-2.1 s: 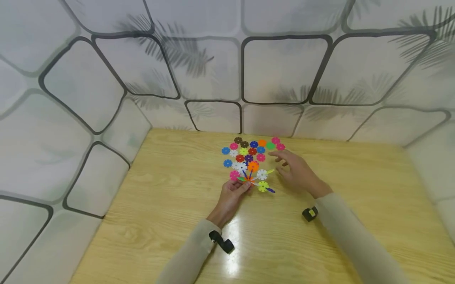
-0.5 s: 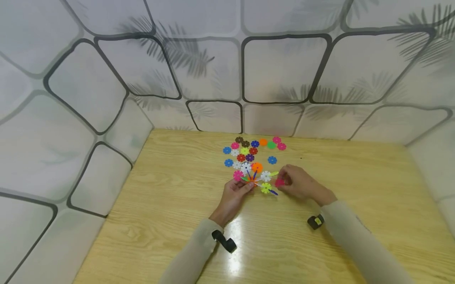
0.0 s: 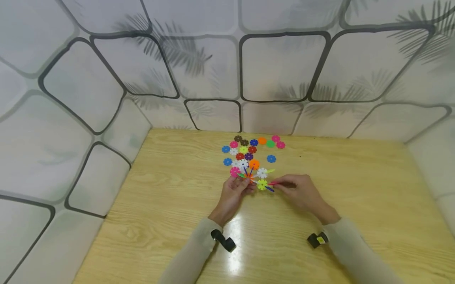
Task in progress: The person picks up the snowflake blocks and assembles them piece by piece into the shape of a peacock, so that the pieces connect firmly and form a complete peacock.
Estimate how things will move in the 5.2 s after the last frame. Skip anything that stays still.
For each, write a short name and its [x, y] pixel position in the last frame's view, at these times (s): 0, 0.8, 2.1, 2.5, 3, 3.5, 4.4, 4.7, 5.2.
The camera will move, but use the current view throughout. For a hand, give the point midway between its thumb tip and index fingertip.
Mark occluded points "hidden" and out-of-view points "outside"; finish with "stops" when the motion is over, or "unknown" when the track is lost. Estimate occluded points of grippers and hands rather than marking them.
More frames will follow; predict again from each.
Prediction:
pink snowflake block: [274, 184] [270, 182] [268, 180] [269, 180] [269, 183] [271, 183] [270, 187] [269, 188] [267, 192]
light blue snowflake block: [271, 159] [271, 159] [274, 163] [270, 173] [268, 174] [267, 174] [271, 180] [270, 182] [269, 186]
pink snowflake block: [281, 145] [281, 145] [281, 145] [281, 145] [281, 145] [281, 145] [279, 165] [272, 170] [271, 173]
right hand: [273, 186] [270, 184] [271, 165] [274, 175] [270, 177] [271, 177] [278, 163] [276, 170] [274, 174]

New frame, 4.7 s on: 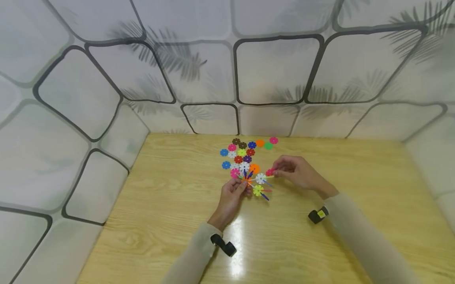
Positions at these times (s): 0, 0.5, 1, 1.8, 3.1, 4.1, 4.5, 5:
green snowflake block: [269, 145] [269, 145] [269, 145] [269, 145] [273, 162] [266, 169] stops

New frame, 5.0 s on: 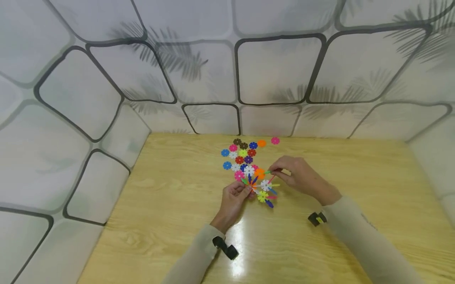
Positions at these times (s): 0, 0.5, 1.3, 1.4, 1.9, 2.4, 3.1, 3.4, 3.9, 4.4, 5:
pink snowflake block: [272, 179] [273, 182] [272, 178] [273, 177] [273, 182] [272, 183] [271, 185] [272, 181] [275, 186] stops
green snowflake block: [268, 172] [271, 173] [271, 174] [271, 174] [272, 174] [272, 176] [271, 179] [270, 177] [274, 180] stops
pink snowflake block: [275, 140] [275, 140] [276, 150] [276, 156] [271, 166] [269, 170] [268, 173] [267, 170] [272, 175] hidden hidden
orange snowflake block: [262, 144] [262, 144] [262, 144] [262, 144] [262, 144] [262, 144] [262, 144] [262, 144] [267, 153] [268, 163] [273, 169]
right hand: [271, 173] [271, 176] [274, 152] [274, 156] [273, 167] [270, 170] [270, 175] [269, 159] [266, 156] [268, 165] [273, 168]

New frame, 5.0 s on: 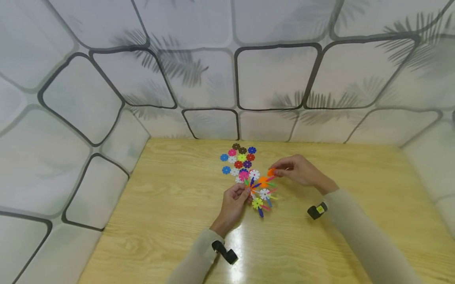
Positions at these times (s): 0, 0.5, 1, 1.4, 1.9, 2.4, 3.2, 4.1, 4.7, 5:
multicolored snowflake block assembly: [254, 189] [253, 190] [253, 190] [252, 190] [245, 186] [242, 188] [250, 194] [252, 199] [250, 196] [248, 194]
pink snowflake block: [266, 208] [263, 210] [262, 209] [260, 211] [262, 200] [261, 200] [261, 211] [262, 219] [258, 216] [257, 213]
light blue snowflake block: [269, 203] [266, 205] [264, 205] [263, 207] [263, 194] [261, 194] [263, 206] [265, 214] [263, 212] [261, 208]
pink snowflake block: [273, 192] [272, 195] [271, 195] [269, 197] [263, 182] [265, 187] [267, 196] [270, 203] [268, 201] [266, 197]
green snowflake block: [272, 186] [272, 189] [270, 190] [269, 192] [261, 177] [263, 182] [266, 190] [270, 198] [268, 195] [265, 191]
orange snowflake block: [272, 173] [268, 176] [266, 179] [265, 180] [253, 170] [248, 172] [261, 180] [265, 187] [264, 185] [260, 179]
pink snowflake block: [255, 171] [255, 171] [255, 171] [255, 171] [255, 171] [259, 180] [257, 175] [255, 182] [257, 180] hidden
left hand: [250, 190] [250, 190] [248, 191] [248, 191] [243, 191] [240, 195] [244, 197] [247, 202] [246, 199] [243, 196]
right hand: [272, 172] [270, 176] [268, 178] [267, 180] [257, 169] [256, 178] [257, 176] [257, 182] [260, 180] [252, 172]

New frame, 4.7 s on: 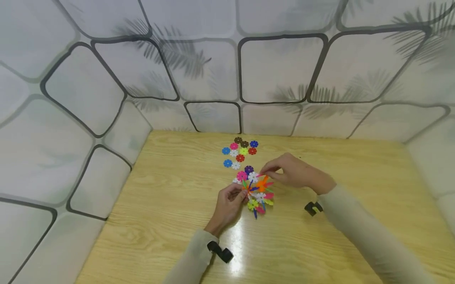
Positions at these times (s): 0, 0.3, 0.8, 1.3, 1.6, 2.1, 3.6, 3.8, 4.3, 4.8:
pink snowflake block: [259, 210] [259, 207] [257, 208] [252, 213] [250, 213] [249, 214] [253, 210] [252, 210] [250, 213] [248, 213]
light blue snowflake block: [264, 206] [262, 202] [260, 204] [256, 209] [255, 210] [254, 211] [256, 207] [256, 207] hidden hidden
pink snowflake block: [269, 196] [267, 191] [267, 194] [264, 201] [264, 202] [262, 203] [265, 199] [265, 199] [263, 203] [263, 205]
pink snowflake block: [270, 184] [266, 179] [267, 182] [269, 189] [269, 191] hidden [269, 188] [268, 188] [268, 192] [268, 194]
purple snowflake block: [249, 170] [249, 170] [262, 169] [265, 169] [264, 169] [263, 169] [259, 175] [258, 177] [263, 178] [263, 179]
red snowflake block: [252, 151] [252, 151] [252, 151] [252, 151] [252, 151] [252, 151] [258, 163] [260, 165] [257, 166] [259, 172]
dark blue snowflake block: [254, 144] [254, 144] [254, 144] [254, 144] [254, 144] [254, 144] [259, 154] stops
right hand: [262, 175] [254, 167] [259, 169] [259, 171] [260, 174] [258, 175] [261, 162] [259, 165] [259, 165] [260, 170]

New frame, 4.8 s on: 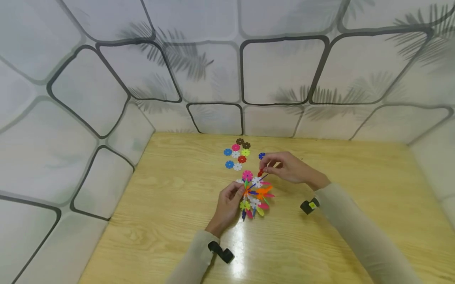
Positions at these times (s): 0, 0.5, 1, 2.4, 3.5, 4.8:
pink snowflake block: [269, 196] [266, 200] [265, 201] [268, 200] [266, 204] [268, 193]
dark blue snowflake block: [262, 155] [262, 155] [262, 155] [253, 168] [251, 172] [245, 167]
right hand: [262, 171] [260, 174] [257, 175] [255, 166] [253, 171] [251, 178]

